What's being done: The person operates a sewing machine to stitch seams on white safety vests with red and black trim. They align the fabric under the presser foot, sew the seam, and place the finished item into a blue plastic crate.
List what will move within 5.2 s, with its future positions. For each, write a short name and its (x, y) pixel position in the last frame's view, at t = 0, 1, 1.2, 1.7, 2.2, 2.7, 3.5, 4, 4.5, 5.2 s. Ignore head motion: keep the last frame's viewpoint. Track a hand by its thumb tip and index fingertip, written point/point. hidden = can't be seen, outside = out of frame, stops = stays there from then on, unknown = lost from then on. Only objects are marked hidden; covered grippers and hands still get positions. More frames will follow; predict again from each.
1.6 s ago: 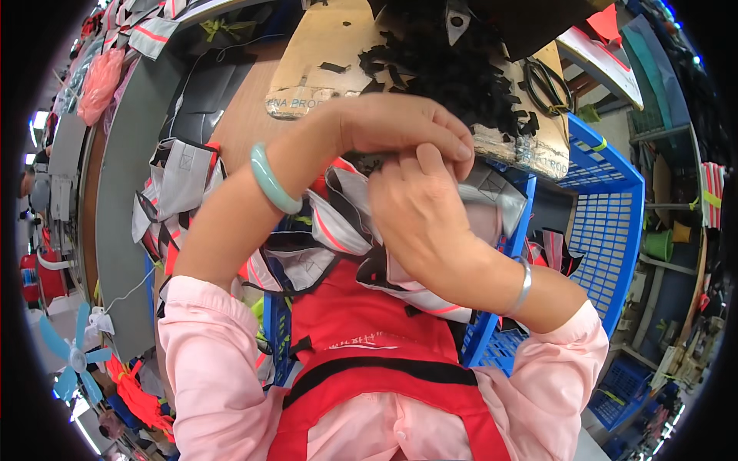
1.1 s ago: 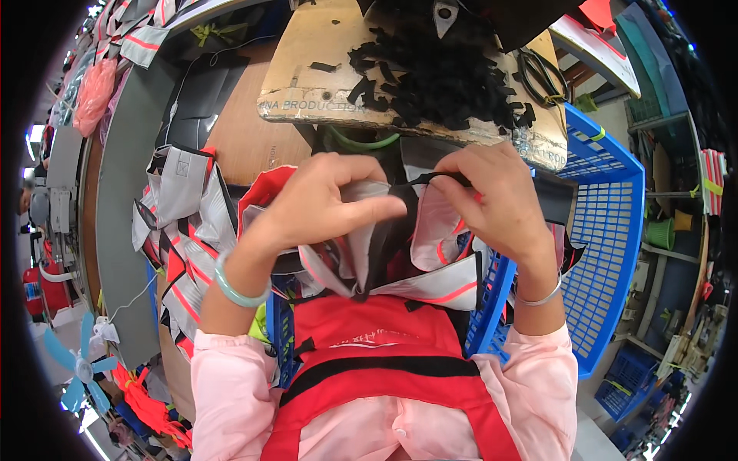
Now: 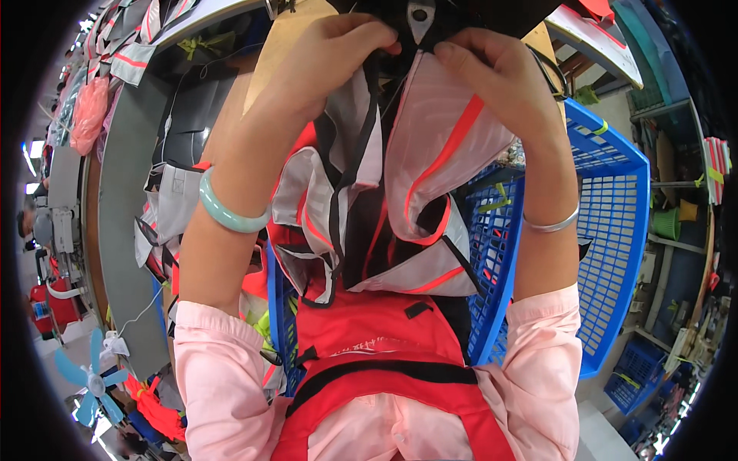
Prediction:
gray fabric panel with red stripe and black trim: (436, 173) (588, 308) (569, 302) stops
gray fabric panel with red stripe and stitched squares: (325, 190) (320, 312) (330, 309) (368, 288) (351, 182) (346, 160) (349, 150) (382, 211) (383, 241) (385, 161)
left hand: (385, 33)/(392, 43) (286, 157)/(404, 188) (322, 183)/(452, 173) (373, 365)/(391, 252) (400, 104)/(391, 85) (387, 66)/(384, 63) (374, 44)/(382, 43) (356, 170)/(359, 160) (374, 206)/(392, 179) (377, 62)/(378, 71)

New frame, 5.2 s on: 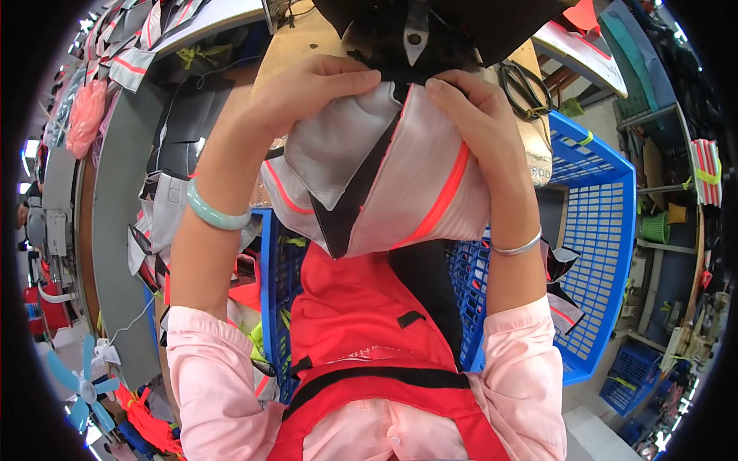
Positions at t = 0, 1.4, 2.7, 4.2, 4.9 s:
gray fabric panel with red stripe and stitched squares: (381, 173) (357, 250) (369, 175) (394, 232) (385, 199)
left hand: (375, 81)/(375, 89) (364, 182)/(353, 162) (394, 76)/(389, 69) (375, 139)/(369, 136) (379, 58)/(381, 60)
right hand: (436, 87)/(430, 94) (384, 260)/(393, 257) (432, 66)/(423, 73) (445, 144)/(445, 136) (440, 74)/(433, 80)

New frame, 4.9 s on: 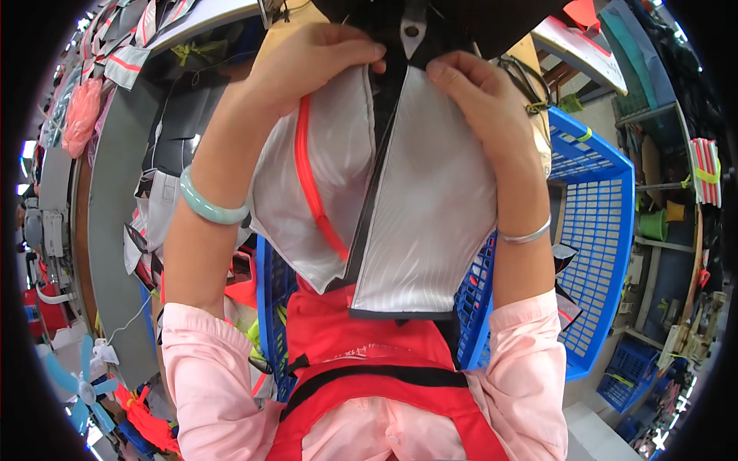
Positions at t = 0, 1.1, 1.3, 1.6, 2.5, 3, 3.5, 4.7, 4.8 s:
gray fabric panel with red stripe and stitched squares: (381, 196) (359, 206) (352, 189) (354, 176) (353, 166) (381, 207) (392, 232) (390, 152) (373, 180)
left hand: (374, 51)/(376, 53) (389, 128)/(380, 106) (389, 94)/(381, 81) (387, 77)/(383, 71) (379, 60)/(379, 49) (357, 153)/(358, 146) (406, 167)/(410, 162) (353, 46)/(358, 64) (336, 75)/(343, 85)
right hand: (438, 67)/(430, 74) (443, 108)/(442, 109) (438, 82)/(437, 86) (433, 66)/(430, 75) (473, 41)/(457, 43) (431, 175)/(424, 163) (438, 171)/(444, 151) (462, 65)/(459, 70) (451, 135)/(446, 128)

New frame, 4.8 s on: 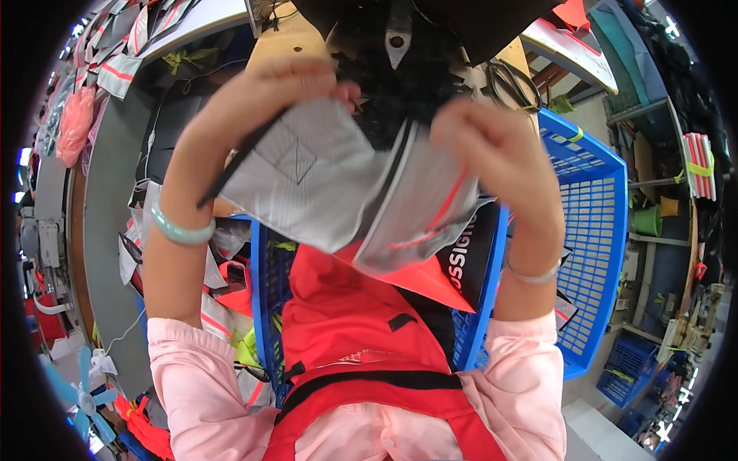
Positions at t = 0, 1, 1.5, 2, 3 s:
gray fabric panel with red stripe and stitched squares: (363, 190) (338, 224) (341, 206) (340, 218) (423, 217)
left hand: (326, 85)/(333, 95) (361, 119)/(348, 88) (362, 82)/(358, 77) (356, 109)/(355, 101) (377, 78)/(366, 85)
right hand: (440, 144)/(435, 137) (418, 102)/(416, 102) (420, 72)/(410, 79) (434, 111)/(431, 98) (480, 131)/(472, 125)

